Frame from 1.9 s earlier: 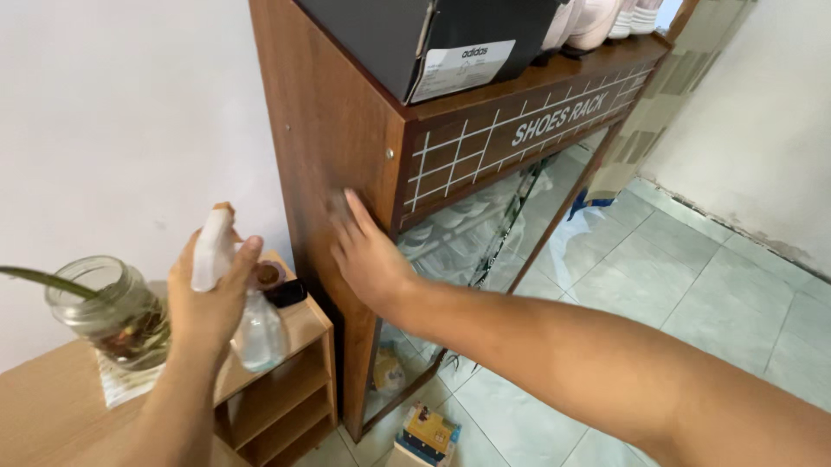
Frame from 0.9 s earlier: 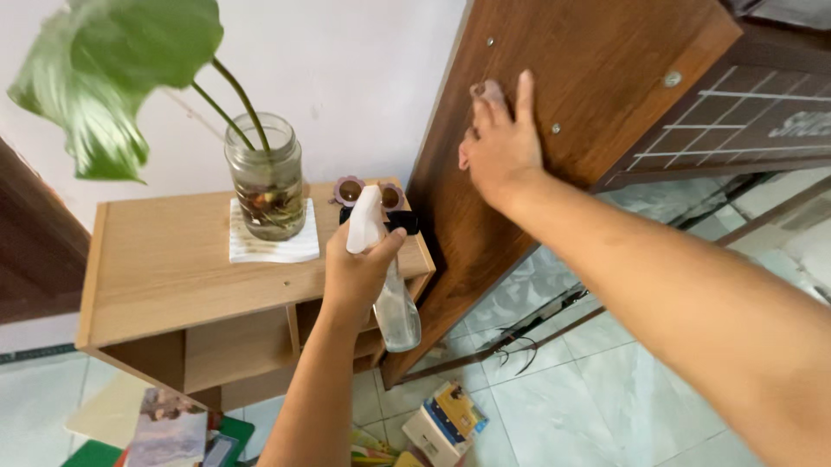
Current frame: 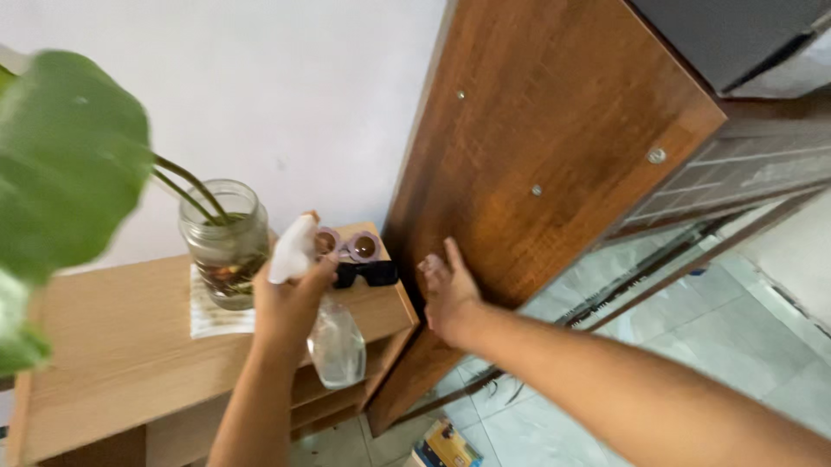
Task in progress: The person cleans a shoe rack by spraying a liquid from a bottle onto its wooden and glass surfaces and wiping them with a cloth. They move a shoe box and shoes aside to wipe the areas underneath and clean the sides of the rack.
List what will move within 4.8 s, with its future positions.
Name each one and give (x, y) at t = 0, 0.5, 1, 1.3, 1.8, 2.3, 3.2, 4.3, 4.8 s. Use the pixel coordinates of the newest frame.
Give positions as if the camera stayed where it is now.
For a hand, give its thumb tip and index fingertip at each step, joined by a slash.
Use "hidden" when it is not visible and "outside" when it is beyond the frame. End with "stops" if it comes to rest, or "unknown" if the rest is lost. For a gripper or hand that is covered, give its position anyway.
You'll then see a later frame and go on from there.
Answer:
clear spray bottle with white trigger: (322, 306) (312, 317) (369, 402) outside hidden hidden outside outside outside
brown patterned cloth: (432, 276) (384, 215) (488, 218) (611, 350) hidden outside outside outside outside
left hand: (334, 260)/(315, 224) (330, 265)/(315, 228) (399, 318)/(384, 298) outside/(630, 410) unknown
right hand: (438, 316)/(431, 290) (395, 253)/(392, 230) (512, 334)/(475, 271) (679, 449)/(595, 388) unknown

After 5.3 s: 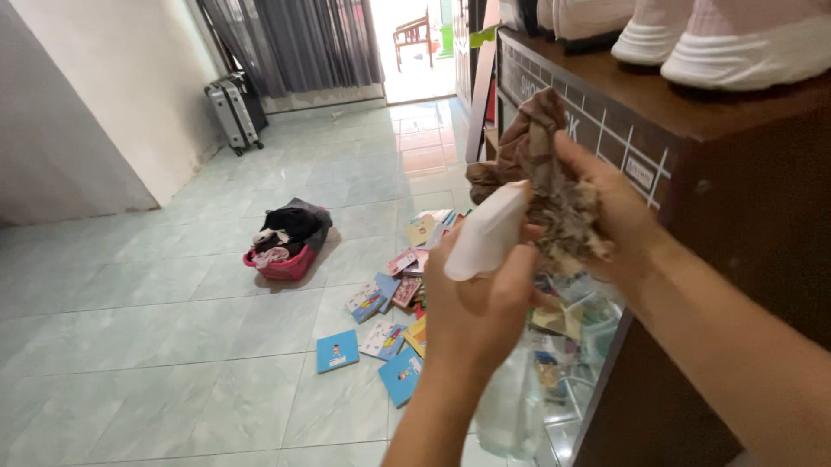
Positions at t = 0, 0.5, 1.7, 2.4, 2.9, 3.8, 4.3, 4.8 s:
clear spray bottle with white trigger: (500, 331) (685, 373) outside outside (759, 210) (736, 218) (715, 227) (726, 245)
brown patterned cloth: (543, 179) (780, 169) outside outside outside outside outside outside
left hand: (523, 247)/(525, 199) (763, 278)/(754, 206) outside outside outside/(792, 64) outside/(751, 33) (809, 132)/(725, 66) (807, 148)/(742, 144)
right hand: (566, 140)/(519, 154) outside/(739, 121) outside outside outside outside outside outside

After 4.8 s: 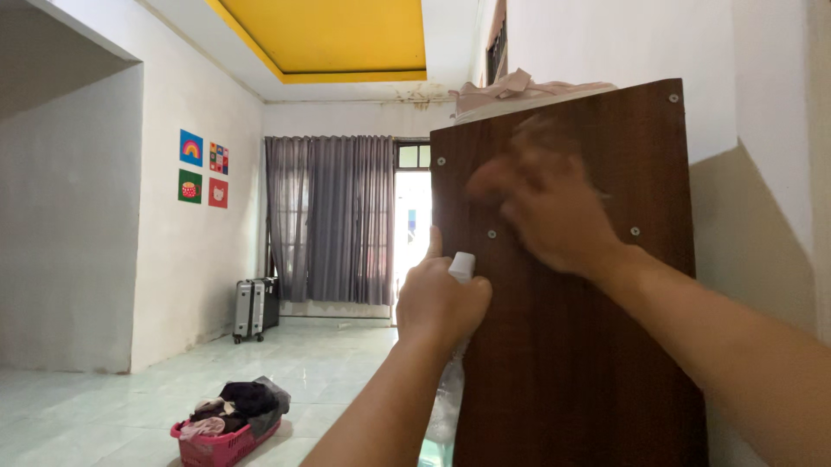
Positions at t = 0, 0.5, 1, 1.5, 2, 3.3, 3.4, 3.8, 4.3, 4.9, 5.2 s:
clear spray bottle with white trigger: (451, 361) (447, 363) (445, 366) (441, 382) (413, 423) (469, 451) (481, 448) (489, 456) (483, 461) (468, 464) outside
brown patterned cloth: (522, 166) (528, 146) (641, 119) (658, 126) (434, 258) (597, 243) (596, 311) (638, 196) (661, 349) (558, 390) (525, 350)
left hand: (476, 286)/(459, 286) (470, 289)/(460, 294) (466, 292)/(456, 297) (465, 305)/(453, 304) (424, 332)/(416, 310) (496, 353)/(488, 317) (504, 352)/(493, 312) (520, 362)/(512, 347) (519, 367)/(514, 345) (490, 373)/(462, 325) (466, 385)/(462, 374)
right hand: (510, 212)/(492, 184) (508, 186)/(490, 160) (599, 129)/(608, 95) (618, 143)/(620, 107) (429, 306)/(410, 272) (563, 270)/(583, 225) (554, 331)/(576, 284) (596, 214)/(627, 168) (618, 359)/(658, 320) (531, 424)/(531, 374) (510, 374)/(510, 328)

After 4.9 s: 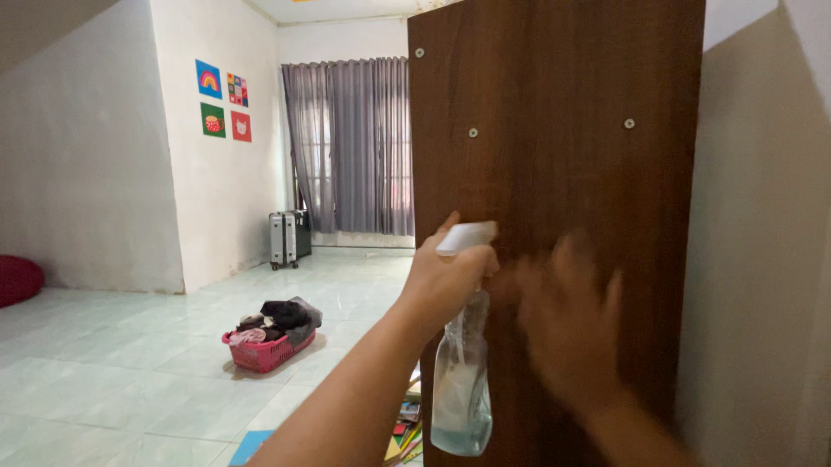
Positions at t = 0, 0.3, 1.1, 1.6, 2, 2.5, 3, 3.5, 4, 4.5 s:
clear spray bottle with white trigger: (464, 340) (435, 352) (377, 383) (396, 380) (424, 393) (444, 396) (463, 398) (466, 390) stops
brown patterned cloth: (552, 279) (522, 242) (452, 175) (448, 356) (598, 194) (576, 267) (608, 358) (629, 241) (619, 323) (625, 387)
left hand: (486, 261)/(463, 223) (462, 270)/(461, 265) (396, 298)/(400, 288) (417, 294)/(415, 288) (452, 312)/(446, 313) (481, 338)/(462, 319) (499, 341)/(480, 320) (499, 335)/(479, 314) (499, 340)/(480, 320) (500, 339)/(477, 314)
right hand: (525, 310)/(527, 265) (506, 266)/(508, 222) (444, 206)/(424, 172) (441, 400)/(424, 382) (560, 221)/(588, 173) (555, 293)/(569, 244) (567, 367)/(602, 332) (592, 268)/(626, 223) (583, 337)/(611, 300) (585, 394)/(624, 360)

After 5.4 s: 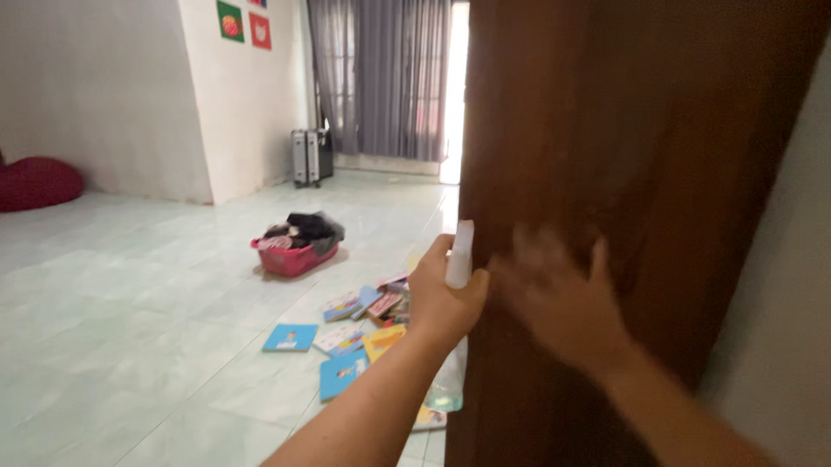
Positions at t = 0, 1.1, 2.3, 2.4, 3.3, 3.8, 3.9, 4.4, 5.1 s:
clear spray bottle with white trigger: (452, 318) (434, 358) (465, 392) (462, 425) (426, 431) (411, 454) (410, 456) outside outside
brown patterned cloth: (530, 266) (537, 287) (545, 385) (559, 403) (582, 340) (472, 432) (454, 419) (466, 378) (598, 324)
left hand: (479, 274)/(466, 256) (465, 321)/(458, 294) (495, 338)/(476, 343) (505, 370)/(472, 352) (439, 407)/(428, 378) (425, 423)/(416, 397) (423, 425)/(411, 395) (418, 438)/(403, 403) (454, 448)/(446, 406)
right hand: (514, 302)/(502, 262) (531, 321)/(509, 280) (520, 400)/(539, 365) (534, 413)/(555, 379) (551, 352)/(575, 319) outside/(426, 442) (470, 458)/(437, 437) (450, 411)/(442, 365) (561, 329)/(604, 299)

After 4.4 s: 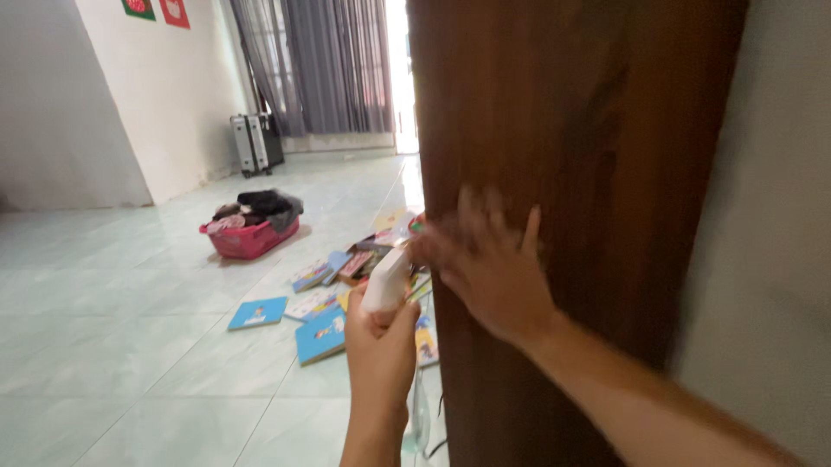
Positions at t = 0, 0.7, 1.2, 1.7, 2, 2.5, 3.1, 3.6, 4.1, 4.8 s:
clear spray bottle with white trigger: (401, 350) (441, 345) (458, 363) (457, 372) (439, 385) (406, 444) (403, 459) outside outside outside
brown patterned cloth: (457, 236) (588, 145) (585, 305) (616, 354) (600, 283) (481, 420) (465, 370) (507, 412) (550, 416) (641, 357)
left hand: (415, 304)/(392, 277) (459, 294)/(441, 260) (474, 312)/(461, 276) (471, 324)/(461, 300) (457, 341)/(447, 314) (426, 400)/(418, 365) (420, 420)/(413, 385) (463, 430)/(461, 398) (496, 438)/(491, 390) (521, 444)/(517, 403)
right hand: (445, 278)/(429, 225) (549, 166)/(591, 115) (555, 318)/(579, 276) (584, 355)/(619, 322) (577, 304)/(589, 262) (485, 444)/(443, 430) (468, 404)/(444, 365) (531, 445)/(502, 420) (556, 443)/(522, 418) (624, 368)/(649, 337)

